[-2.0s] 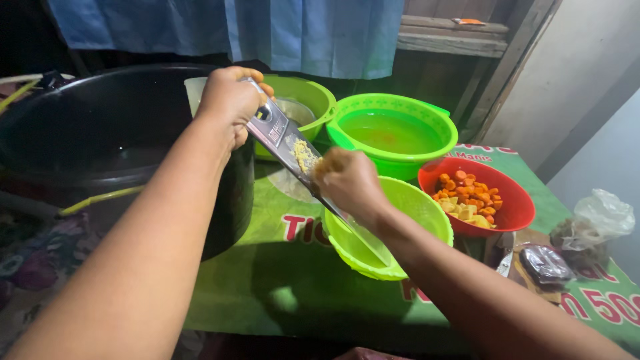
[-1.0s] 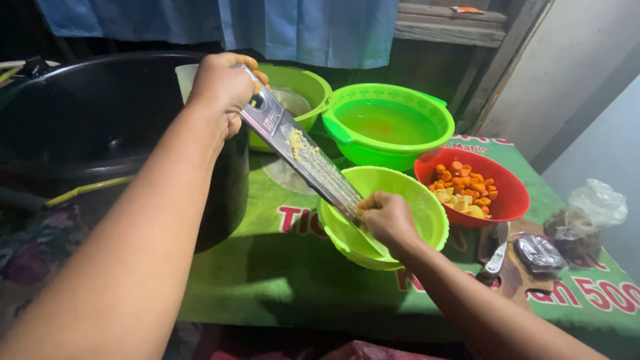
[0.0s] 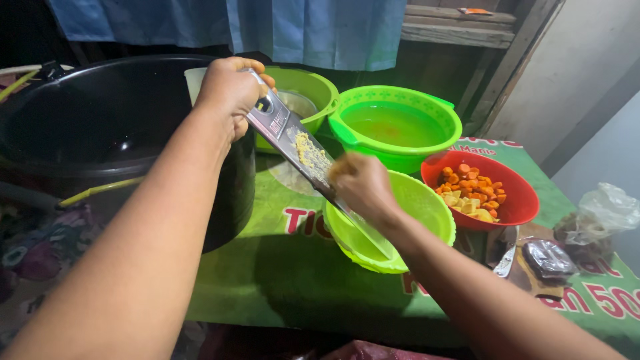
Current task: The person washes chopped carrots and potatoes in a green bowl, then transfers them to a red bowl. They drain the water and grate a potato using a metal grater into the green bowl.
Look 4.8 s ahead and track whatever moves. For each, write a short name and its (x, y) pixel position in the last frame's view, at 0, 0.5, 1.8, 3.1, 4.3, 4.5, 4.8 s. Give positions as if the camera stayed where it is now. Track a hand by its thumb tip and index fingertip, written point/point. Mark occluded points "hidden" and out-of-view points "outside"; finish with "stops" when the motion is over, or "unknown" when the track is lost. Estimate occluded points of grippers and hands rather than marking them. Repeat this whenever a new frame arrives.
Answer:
small piece of potato: (333, 175) (360, 197) (324, 160) (365, 210) (363, 209) (323, 169) (355, 200)
right hand: (347, 185)/(334, 177) (360, 200)/(362, 186) (336, 167)/(326, 155) (362, 208)/(362, 206) (365, 212)/(363, 206) (334, 174)/(327, 168) (355, 204)/(353, 198)

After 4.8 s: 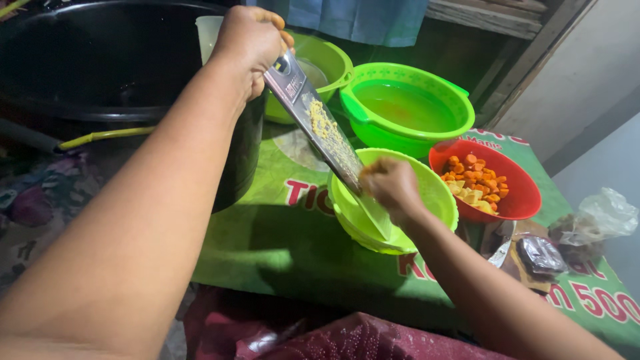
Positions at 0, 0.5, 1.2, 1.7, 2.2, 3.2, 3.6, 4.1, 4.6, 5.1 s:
small piece of potato: (363, 177) (348, 152) (365, 170) (365, 168) (364, 163) (354, 159) (355, 160) (354, 161) (361, 162) (331, 129)
left hand: (279, 43)/(284, 23) (281, 44)/(285, 18) (285, 44)/(292, 21) (293, 46)/(296, 19) (291, 43)/(296, 18) (289, 36)/(294, 15) (280, 40)/(285, 18) (283, 37)/(290, 13) (285, 39)/(290, 15) (280, 38)/(284, 12)
right hand: (363, 180)/(361, 174) (351, 155)/(349, 149) (366, 171)/(364, 165) (365, 168)/(364, 162) (368, 165)/(365, 160) (357, 161)/(356, 157) (360, 163)/(356, 158) (363, 164)/(357, 156) (371, 170)/(360, 156) (344, 142)/(332, 129)

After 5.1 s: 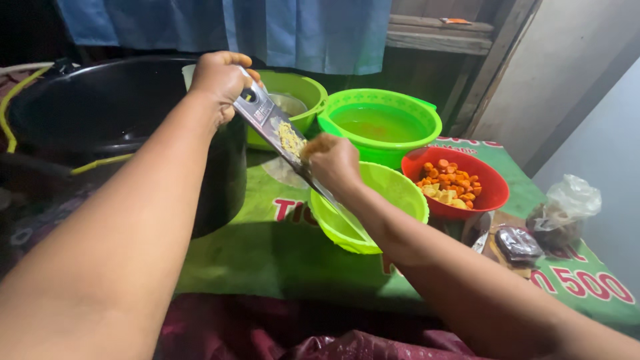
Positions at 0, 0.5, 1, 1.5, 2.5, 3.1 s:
small piece of potato: (304, 152) (303, 153) (327, 174) (333, 186) (316, 167) (328, 173)
right hand: (318, 162)/(305, 152) (316, 161)/(308, 155) (333, 172)/(329, 180) (335, 183)/(333, 179) (326, 171)/(315, 164) (334, 178)/(328, 176)

